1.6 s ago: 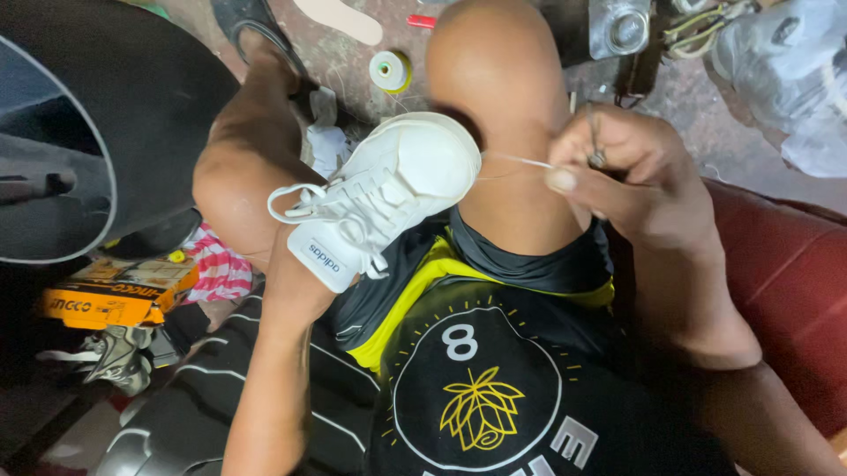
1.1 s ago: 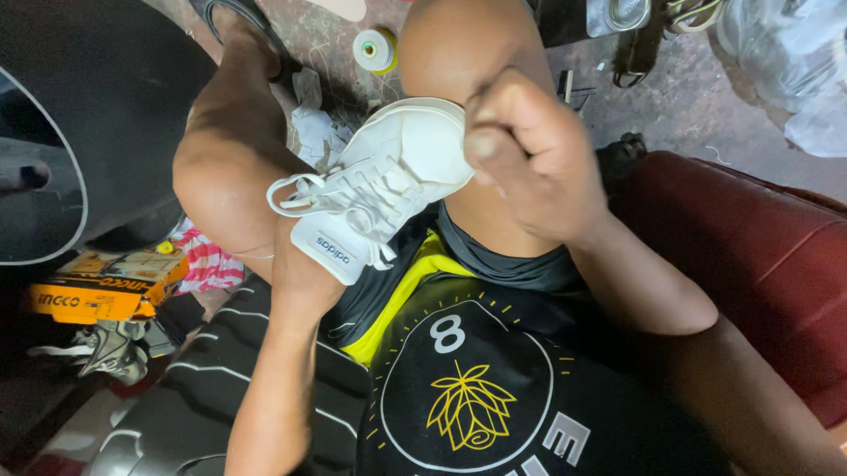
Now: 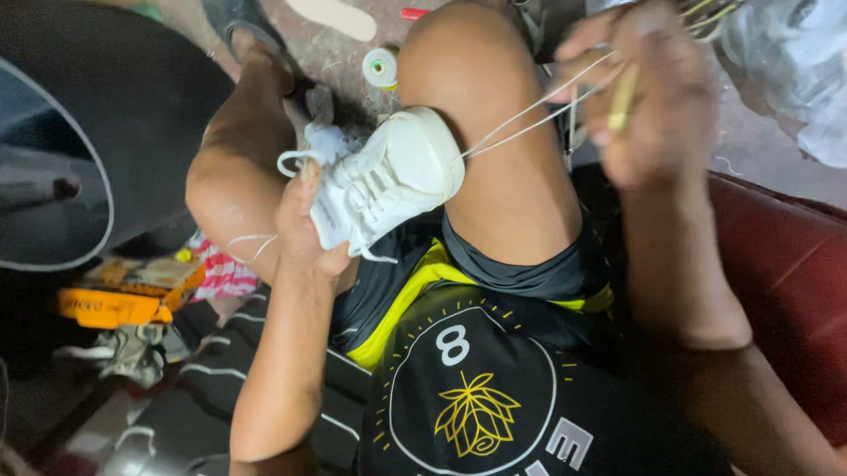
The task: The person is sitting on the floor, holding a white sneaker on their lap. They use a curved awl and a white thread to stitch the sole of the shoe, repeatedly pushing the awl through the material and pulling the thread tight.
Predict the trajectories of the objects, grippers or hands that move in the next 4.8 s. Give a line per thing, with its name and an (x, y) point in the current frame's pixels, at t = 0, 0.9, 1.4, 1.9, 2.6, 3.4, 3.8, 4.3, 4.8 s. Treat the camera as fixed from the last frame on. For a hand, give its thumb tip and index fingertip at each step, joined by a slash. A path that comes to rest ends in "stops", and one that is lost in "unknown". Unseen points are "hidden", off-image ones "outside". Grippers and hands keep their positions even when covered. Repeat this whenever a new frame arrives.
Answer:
white sneaker: (384, 178) (374, 173) (374, 174) (364, 174) (363, 171) (299, 195) (312, 200) (302, 209) (299, 208)
brass-handled awl: (622, 98) (524, 199) (525, 204) (515, 199) (477, 171) (461, 164) (468, 180) (479, 205) (483, 209)
white thread: (529, 119) (505, 123) (505, 123) (505, 123) (505, 123) (505, 123) (505, 123) (235, 277) (227, 273)
left hand: (308, 165)/(348, 149) (312, 175)/(343, 162) (313, 187)/(346, 166) (306, 148)/(349, 145) (356, 226)/(365, 172) (333, 227)/(376, 153) (355, 215)/(386, 161) (198, 300)/(207, 301) (263, 280)/(261, 262)
right hand: (657, 18)/(614, 59) (481, 180)/(461, 157) (480, 182)/(458, 156) (479, 181)/(451, 158) (510, 187)/(482, 164) (478, 195)/(455, 178) (437, 175)/(451, 179) (424, 216)/(405, 180) (308, 247)/(258, 205)

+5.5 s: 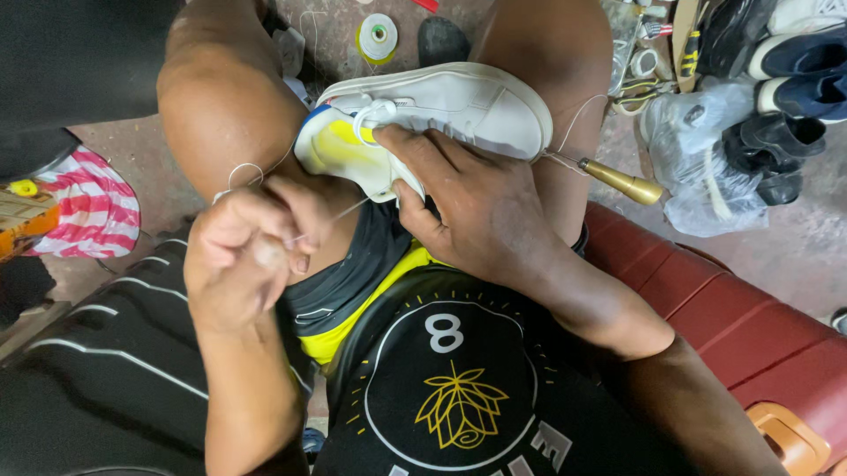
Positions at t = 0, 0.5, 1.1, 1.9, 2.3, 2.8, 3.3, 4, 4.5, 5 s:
white sneaker: (426, 119) (428, 112) (431, 131) (428, 131) (429, 132) (394, 123) (411, 129) (501, 101) (453, 118) (463, 119)
brass-handled awl: (613, 177) (613, 177) (593, 162) (573, 135) (568, 143) (564, 117) (582, 138) (668, 153) (624, 162) (656, 176)
white thread: (337, 217) (250, 192) (257, 182) (568, 119) (564, 118) (574, 94) (567, 119) (565, 145) (563, 154) (557, 172)
left hand: (294, 241)/(297, 229) (401, 161)/(403, 146) (416, 177)/(425, 148) (417, 176)/(432, 152) (410, 173)/(423, 155) (387, 166)/(396, 148) (371, 174)/(381, 152) (568, 188)/(563, 150) (559, 125)/(559, 122) (580, 189)/(635, 86)
right hand: (398, 187)/(385, 126) (405, 185)/(378, 139) (592, 162)/(604, 147) (591, 145)/(590, 135) (575, 151)/(584, 134) (571, 177)/(572, 137) (576, 148)/(637, 144) (606, 149)/(665, 150) (565, 200)/(592, 137) (599, 177)/(609, 171)

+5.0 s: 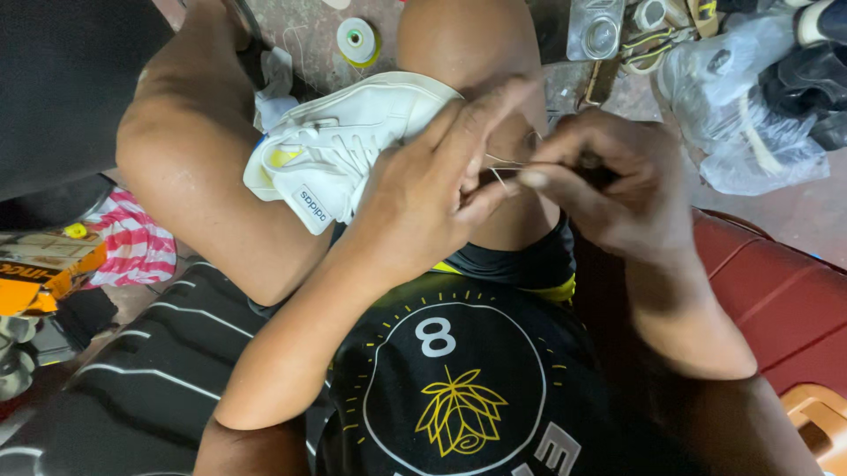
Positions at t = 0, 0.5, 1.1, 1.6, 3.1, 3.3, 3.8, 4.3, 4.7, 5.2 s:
white sneaker: (347, 145) (345, 140) (357, 134) (351, 141) (369, 147) (377, 140) (372, 139) (382, 136) (375, 141) (369, 142)
brass-handled awl: (589, 165) (573, 145) (557, 122) hidden (515, 148) (538, 135) (527, 131) (534, 136) (566, 172) (550, 156)
white thread: (500, 168) (507, 165) (498, 161) (516, 137) (516, 135) (253, 202) (246, 230) (511, 134) (190, 222) (190, 222)
left hand: (506, 191)/(517, 81) (521, 190)/(503, 60) (521, 195)/(507, 43) (514, 191)/(506, 53) (305, 199)/(281, 210) (226, 231)/(218, 257) (133, 260)/(130, 250) (336, 187)/(346, 159) (348, 189)/(349, 167) (343, 192)/(331, 153)
right hand: (527, 175)/(538, 167) (693, 12)/(707, 3) (508, 136)/(519, 128) (639, 71)/(639, 61) (452, 157)/(484, 101) (462, 145)/(499, 95) (465, 143)/(504, 97) (461, 143)/(505, 91) (533, 224)/(542, 96) (508, 177)/(523, 178)

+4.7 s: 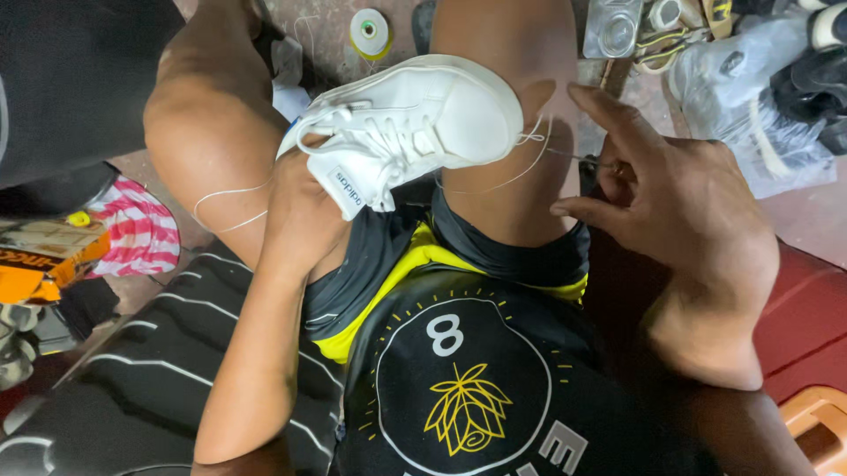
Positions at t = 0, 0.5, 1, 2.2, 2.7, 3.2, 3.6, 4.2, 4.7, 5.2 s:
brass-handled awl: (598, 163) (577, 148) (550, 161) (628, 154) (552, 134) (568, 136) (571, 139) (513, 155) (492, 146) (495, 140)
white thread: (532, 140) (532, 140) (532, 140) (553, 146) (506, 132) (219, 192) (222, 190) (210, 183) stops
left hand: (375, 173)/(377, 152) (369, 178)/(358, 138) (343, 185)/(346, 127) (347, 183)/(346, 144) (373, 185)/(368, 151) (362, 206)/(369, 164) (357, 141)/(387, 116) (322, 101)/(366, 102) (309, 115)/(353, 100) (311, 122)/(357, 114)
right hand: (560, 216)/(579, 84) (539, 166)/(554, 168) (501, 163)/(516, 151) (605, 166)/(601, 168) (524, 135)/(530, 145) (528, 111)/(541, 137) (573, 92)/(564, 98) (541, 157)/(530, 137) (530, 155)/(522, 126) (536, 150)/(524, 122)

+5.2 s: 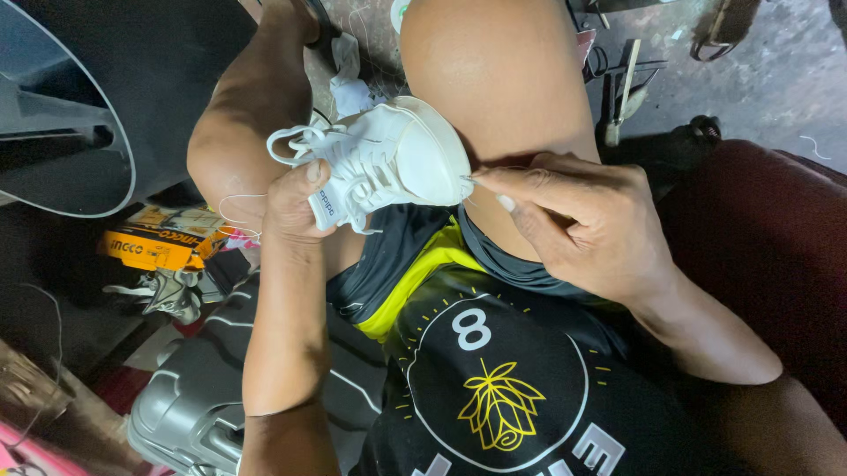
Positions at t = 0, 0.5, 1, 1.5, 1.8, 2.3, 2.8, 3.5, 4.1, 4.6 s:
white sneaker: (384, 163) (377, 165) (335, 192) (299, 213) (314, 206) (308, 214) (319, 197) (365, 171) (410, 156) (408, 158)
brass-handled awl: (474, 177) (489, 177) (489, 173) (488, 171) (500, 186) (528, 221) (532, 219) (532, 219) (490, 199) (479, 184)
white thread: (238, 217) (238, 217) (238, 217) (238, 217) (238, 217) (276, 253) (326, 251) (257, 233) (555, 174) (551, 180)
left hand: (313, 170)/(364, 147) (346, 203)/(361, 139) (338, 209)/(388, 144) (342, 213)/(392, 154) (341, 170)/(397, 148) (203, 276)/(218, 288) (320, 256)/(298, 247) (371, 217)/(361, 189) (396, 219)/(404, 192) (399, 219)/(411, 194)
right hand: (506, 194)/(482, 169) (524, 206)/(493, 175) (508, 225)/(478, 199) (474, 205)/(473, 205) (458, 189)/(467, 189) (436, 243)/(412, 201) (302, 275)/(284, 236) (352, 267)/(304, 245) (480, 217)/(480, 201) (490, 206)/(480, 196)

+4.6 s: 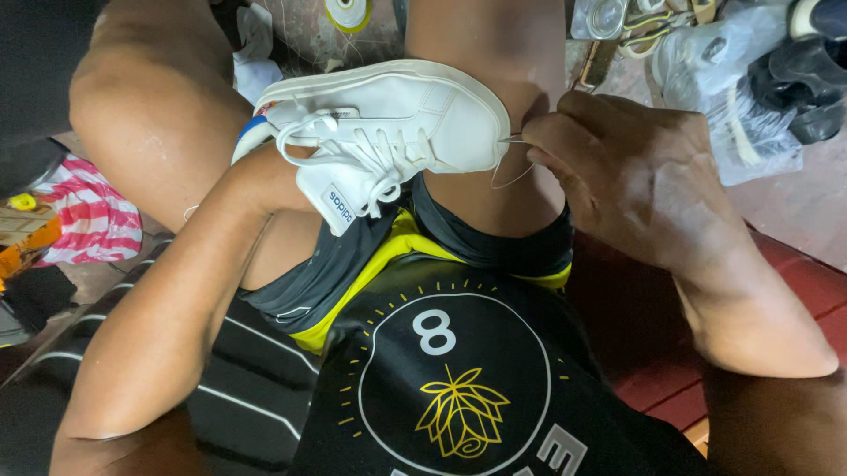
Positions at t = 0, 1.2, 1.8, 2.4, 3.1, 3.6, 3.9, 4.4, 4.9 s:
white sneaker: (377, 130) (373, 125) (378, 131) (413, 114) (413, 114) (413, 105) (428, 112) (373, 144) (306, 173)
brass-handled awl: (519, 139) (515, 138) (525, 136) (611, 144) (619, 142) (625, 141) (557, 165) hidden hidden
white thread: (511, 169) (507, 171) (512, 170) (512, 146) (511, 158) (539, 158) (517, 151) (523, 172) (529, 163)
left hand: (357, 196)/(372, 171) (350, 191)/(356, 156) (346, 194)/(352, 163) (304, 191)/(277, 162) (493, 132)/(508, 84) (512, 162)/(568, 69) (530, 187)/(595, 53) (532, 196)/(557, 49) (501, 193)/(534, 135)
right hand: (538, 157)/(542, 143) (501, 164)/(545, 152) (520, 150)/(596, 150) (553, 159)/(630, 144) (508, 200)/(529, 153) (605, 155)/(597, 156) (508, 166)/(523, 144) (694, 84)/(691, 64) (571, 168)/(578, 132)

